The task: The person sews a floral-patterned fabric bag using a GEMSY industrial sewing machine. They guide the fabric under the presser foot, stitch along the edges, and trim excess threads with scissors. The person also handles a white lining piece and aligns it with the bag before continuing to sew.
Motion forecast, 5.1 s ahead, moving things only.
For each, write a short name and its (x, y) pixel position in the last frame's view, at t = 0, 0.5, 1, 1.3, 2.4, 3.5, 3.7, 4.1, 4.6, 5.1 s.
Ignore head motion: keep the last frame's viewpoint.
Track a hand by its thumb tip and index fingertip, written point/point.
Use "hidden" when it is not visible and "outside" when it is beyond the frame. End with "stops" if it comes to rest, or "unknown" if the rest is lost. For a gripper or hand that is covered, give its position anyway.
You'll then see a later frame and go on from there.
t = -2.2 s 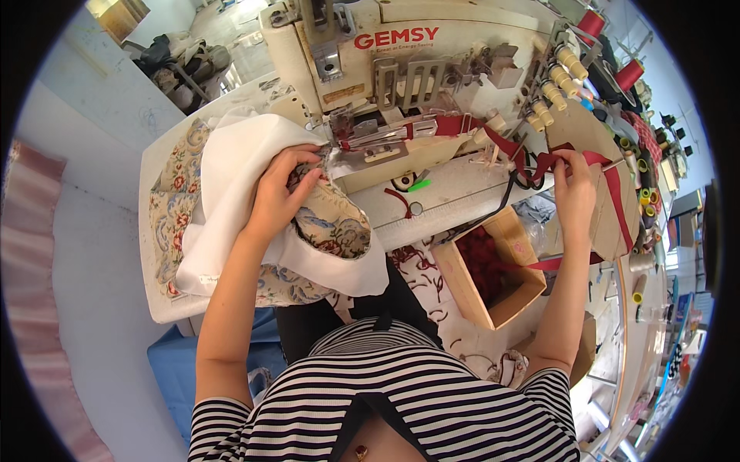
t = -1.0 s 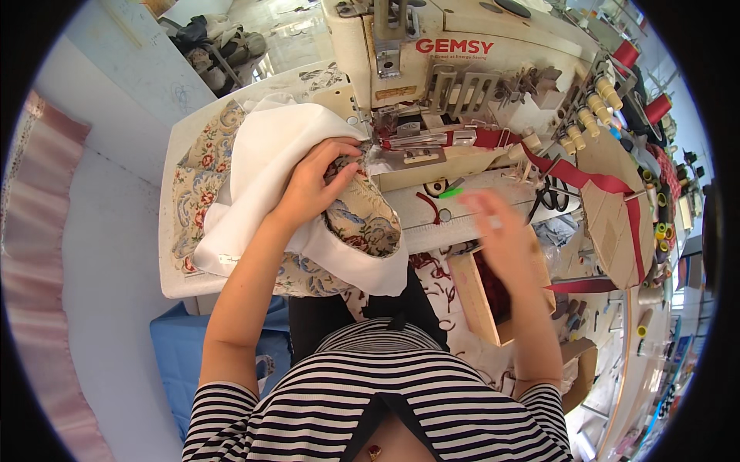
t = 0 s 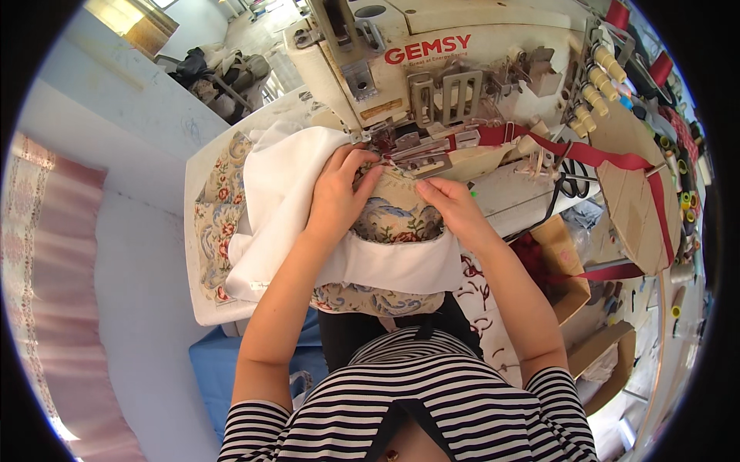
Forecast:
floral fabric bag with white lining: (321, 219) (326, 217) (318, 216) (316, 217) (301, 201) (298, 206) (293, 216) (309, 233) (293, 219) (303, 214)
left hand: (379, 170)/(373, 160) (372, 164)/(367, 153) (423, 288)/(407, 281) (353, 185)/(352, 157) (341, 198)/(330, 195) (329, 173)/(316, 172) (380, 302)/(369, 294) (368, 203)/(371, 181) (380, 196)/(390, 185) (313, 172)/(323, 164)
right hand: (420, 181)/(407, 194) (412, 184)/(402, 195) (405, 223)/(408, 233) (417, 231)/(402, 231) (393, 206)/(368, 203) (388, 201)/(374, 201) (378, 217)/(369, 221) (400, 230)/(382, 227) (388, 215)/(374, 222) (390, 200)/(370, 206)

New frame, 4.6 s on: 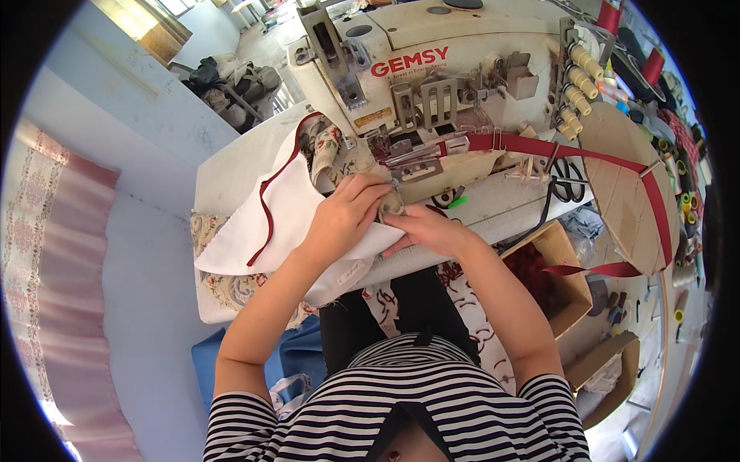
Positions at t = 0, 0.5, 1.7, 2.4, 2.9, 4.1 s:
floral fabric bag with white lining: (295, 219) (305, 216) (310, 215) (316, 217) (310, 209) (305, 224)
left hand: (376, 200)/(385, 189) (315, 177)/(324, 170) (294, 326)/(293, 317) (370, 201)/(368, 187) (344, 207)/(346, 190) (377, 249)/(363, 243)
right hand: (384, 218)/(371, 226) (387, 204)/(368, 210) (401, 258)/(391, 245) (410, 241)/(400, 247) (393, 215)/(387, 222) (394, 228)/(391, 225)

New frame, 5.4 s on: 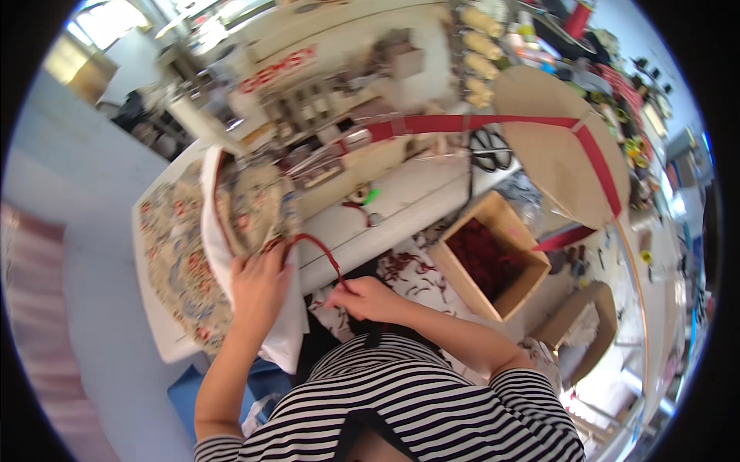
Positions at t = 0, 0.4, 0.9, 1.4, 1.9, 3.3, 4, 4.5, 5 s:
floral fabric bag with white lining: (222, 252) (226, 248) (223, 252) (226, 252) (226, 252) (212, 249) (214, 253) (224, 250) (222, 234)
large black-handled scissors: (488, 148) (489, 148) (458, 262) (363, 283) (358, 277) (371, 277) (343, 223) (309, 228) (299, 228)
left hand: (288, 269)/(282, 249) (295, 262)/(292, 247) (316, 250)/(307, 242) (322, 253)/(318, 242) (325, 254)/(322, 244) (296, 201)/(296, 194) (292, 198)/(290, 190) (278, 150)/(269, 140) (257, 124)/(249, 120)
right hand: (333, 295)/(332, 302) (486, 157)/(497, 147) (454, 270)/(454, 269) (375, 301)/(372, 279) (373, 291)/(379, 275) (380, 291)/(382, 286) (375, 239)/(384, 216) (351, 241)/(362, 216) (343, 241)/(355, 222)

